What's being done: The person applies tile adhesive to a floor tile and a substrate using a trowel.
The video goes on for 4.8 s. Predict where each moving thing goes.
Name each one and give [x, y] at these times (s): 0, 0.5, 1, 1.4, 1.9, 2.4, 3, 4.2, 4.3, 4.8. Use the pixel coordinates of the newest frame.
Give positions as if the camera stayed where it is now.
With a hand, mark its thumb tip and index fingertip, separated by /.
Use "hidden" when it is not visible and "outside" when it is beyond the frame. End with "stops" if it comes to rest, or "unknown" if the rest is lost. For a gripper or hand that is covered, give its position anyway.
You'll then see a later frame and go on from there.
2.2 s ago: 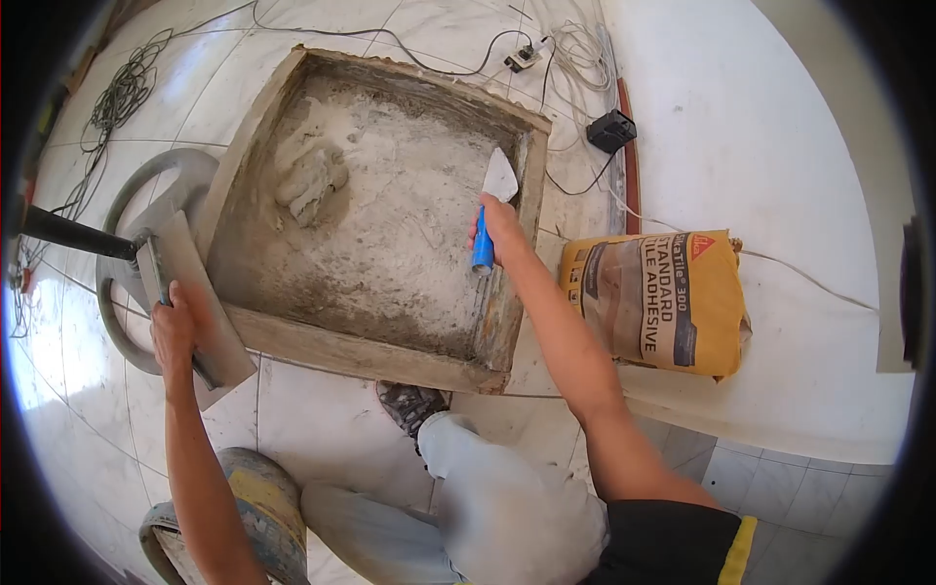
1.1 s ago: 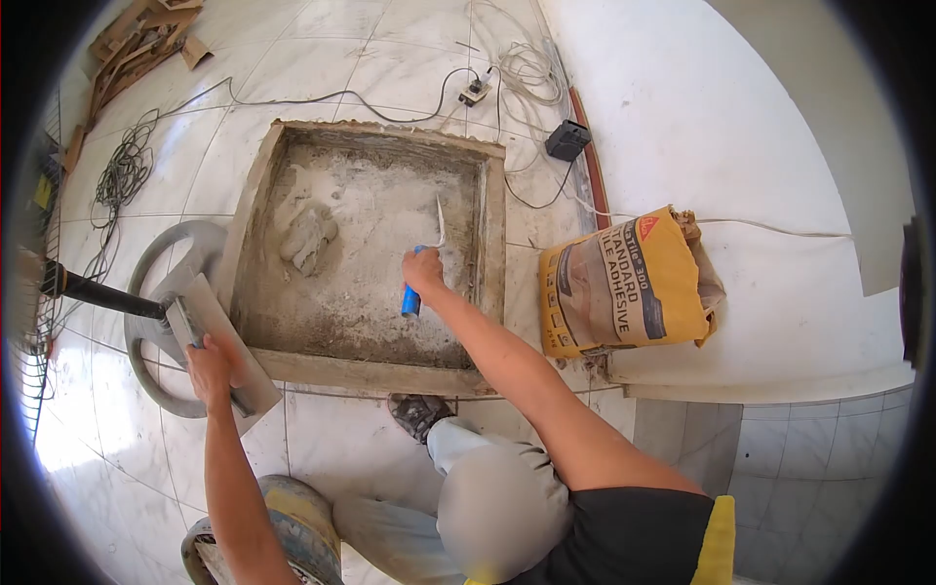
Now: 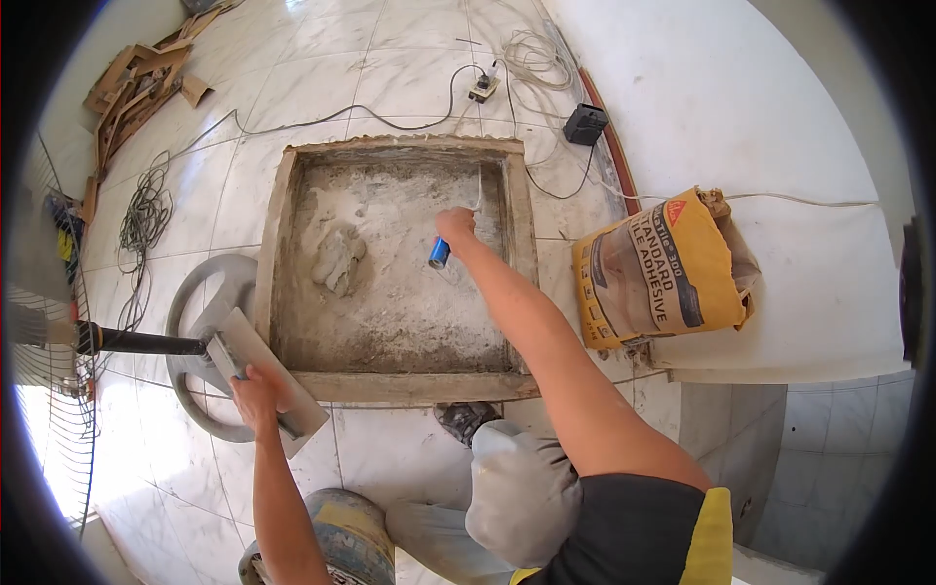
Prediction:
blue-handled pointed trowel: [462, 214] [466, 200] [468, 211] [443, 227] [481, 232] [484, 257] [483, 250] [446, 242] [441, 259] [421, 272]
right hand: [446, 214]/[455, 220] [457, 186]/[456, 195] [453, 206]/[464, 216] [433, 224]/[448, 229] [460, 232]/[475, 238] [463, 256]/[476, 266] [463, 248]/[476, 258] [432, 241]/[437, 250] [430, 255]/[439, 264] [410, 269]/[417, 279]

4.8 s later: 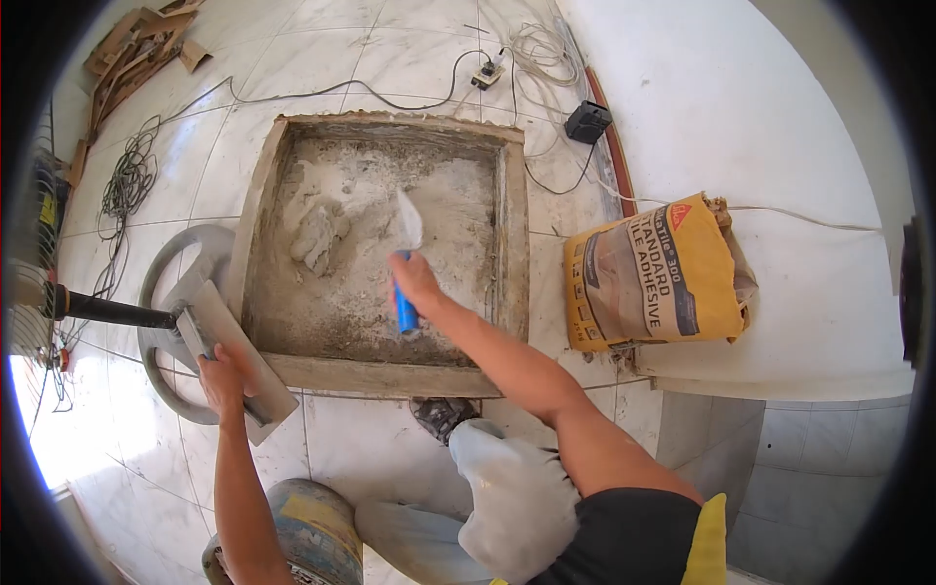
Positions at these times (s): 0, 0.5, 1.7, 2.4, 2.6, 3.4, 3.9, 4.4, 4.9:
blue-handled pointed trowel: [407, 256] [390, 252] [397, 317] [384, 310] [411, 312] [364, 303] [383, 307] [338, 304] [368, 258]
hardened grey mortar lumps: [319, 235] [319, 235] [319, 235] [319, 235] [319, 235] [303, 246] [298, 250] [283, 277] [293, 279]
right hand: [396, 251]/[402, 263] [378, 247]/[382, 263] [390, 306]/[396, 332] [375, 307]/[391, 323] [398, 314]/[416, 325] [359, 292]/[369, 312] [390, 328]/[407, 325] [341, 318]/[359, 317] [373, 269]/[383, 282]

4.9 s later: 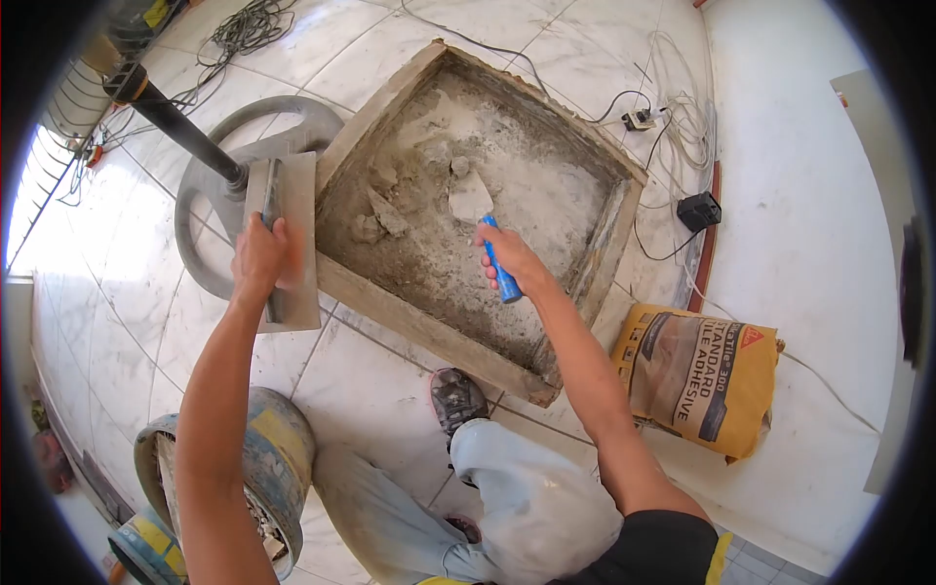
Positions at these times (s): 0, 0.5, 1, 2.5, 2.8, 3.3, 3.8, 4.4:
blue-handled pointed trowel: [484, 224] [456, 246] [498, 245] [493, 169] [425, 211] [516, 254] [398, 263] [439, 262]
rectangular steel finishing trowel: [279, 241] [282, 243] [282, 242] [279, 243] [278, 244] [276, 246] [275, 247] [295, 310]
hardened grey mortar lumps: [398, 202] [399, 199] [388, 204] [388, 204] [371, 204] [360, 253] [355, 246] [375, 247]
left hand: [279, 219]/[262, 222] [279, 220]/[261, 222] [278, 219]/[261, 222] [279, 223]/[261, 224] [277, 223]/[261, 224] [275, 223]/[261, 228] [273, 224]/[260, 228] [269, 308]/[290, 322]
right hand: [485, 237]/[484, 254] [457, 254]/[458, 273] [496, 254]/[505, 265] [488, 188]/[500, 192] [431, 235]/[447, 225] [512, 268]/[527, 277] [397, 276]/[420, 276] [440, 277]/[459, 275]

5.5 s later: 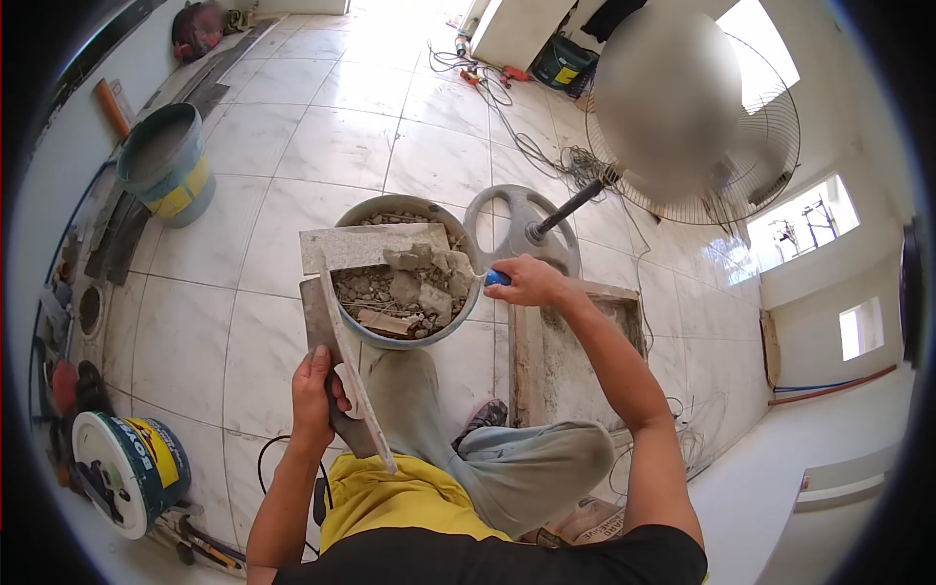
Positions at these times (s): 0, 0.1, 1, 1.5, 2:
blue-handled pointed trowel: [484, 276] [477, 271] [478, 294] [570, 315] [604, 335]
rectangular steel finishing trowel: [347, 363] [351, 366] [413, 273] [385, 258] [373, 268]
hardened grey mortar lumps: [429, 273] [407, 289] [419, 311] stops
left hand: [322, 347]/[338, 364] [327, 351]/[342, 367] [415, 280]/[409, 261] [381, 243]/[370, 236] [375, 243]/[360, 234]
right hand: [494, 291]/[502, 282] [489, 290]/[491, 274] [475, 310]/[485, 313] [577, 338]/[578, 335] [593, 349]/[599, 349]

